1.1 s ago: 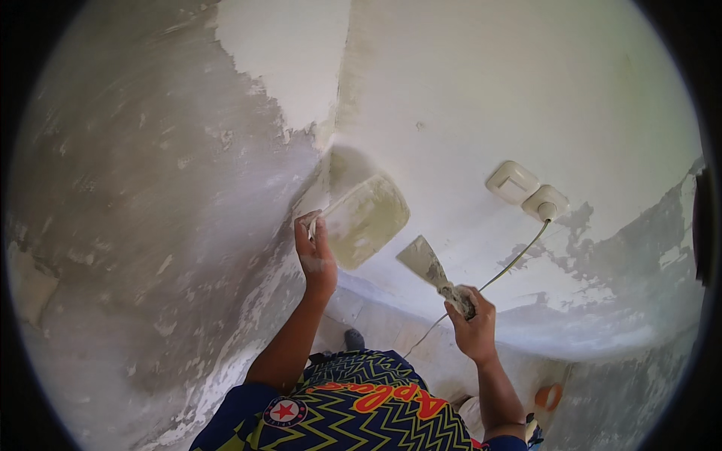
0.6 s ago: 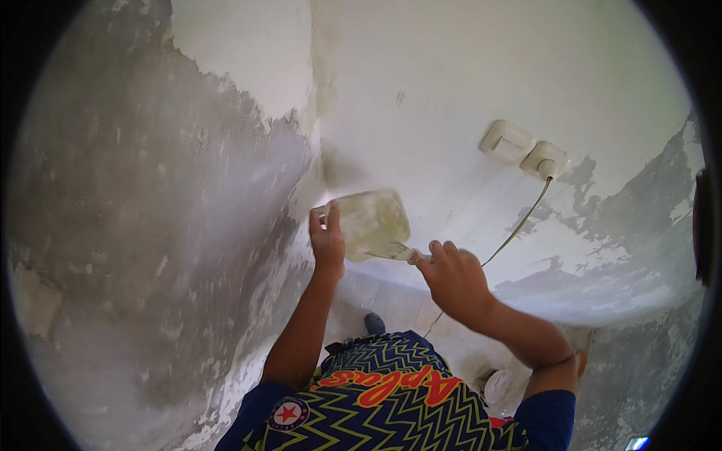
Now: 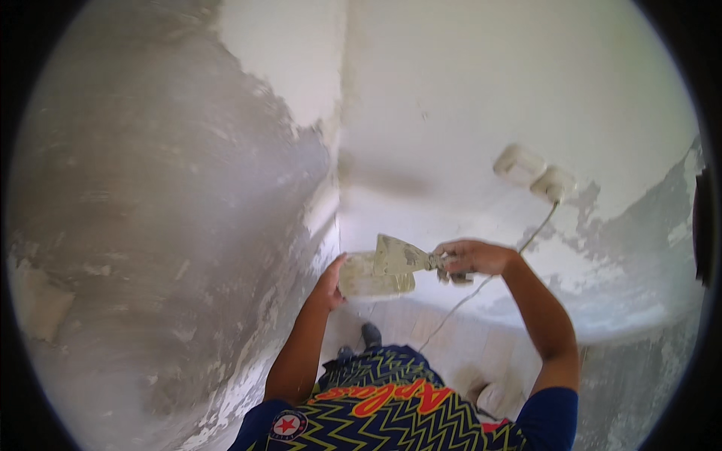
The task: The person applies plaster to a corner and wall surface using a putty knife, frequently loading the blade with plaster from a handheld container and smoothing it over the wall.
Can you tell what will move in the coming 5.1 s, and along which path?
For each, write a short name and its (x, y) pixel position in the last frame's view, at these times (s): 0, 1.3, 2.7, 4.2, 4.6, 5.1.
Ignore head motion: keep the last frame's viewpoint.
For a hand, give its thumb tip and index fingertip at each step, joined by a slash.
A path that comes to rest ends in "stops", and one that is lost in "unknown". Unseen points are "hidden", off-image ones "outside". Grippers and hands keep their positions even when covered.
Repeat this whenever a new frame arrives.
plastic plaster container: (372, 278) (388, 209) (384, 215) (380, 203) (387, 204) (378, 212)
putty knife: (415, 259) (400, 51) (388, 98) (412, 238) (389, 244) (391, 262)
left hand: (346, 256)/(361, 263) (347, 183)/(365, 185) (348, 191)/(364, 190) (346, 196)/(343, 180) (363, 208)/(355, 187) (362, 201)/(354, 189)
right hand: (446, 272)/(434, 266) (431, 73)/(448, 75) (406, 116)/(432, 128) (439, 274)/(428, 233) (400, 279)/(401, 240) (427, 290)/(414, 267)

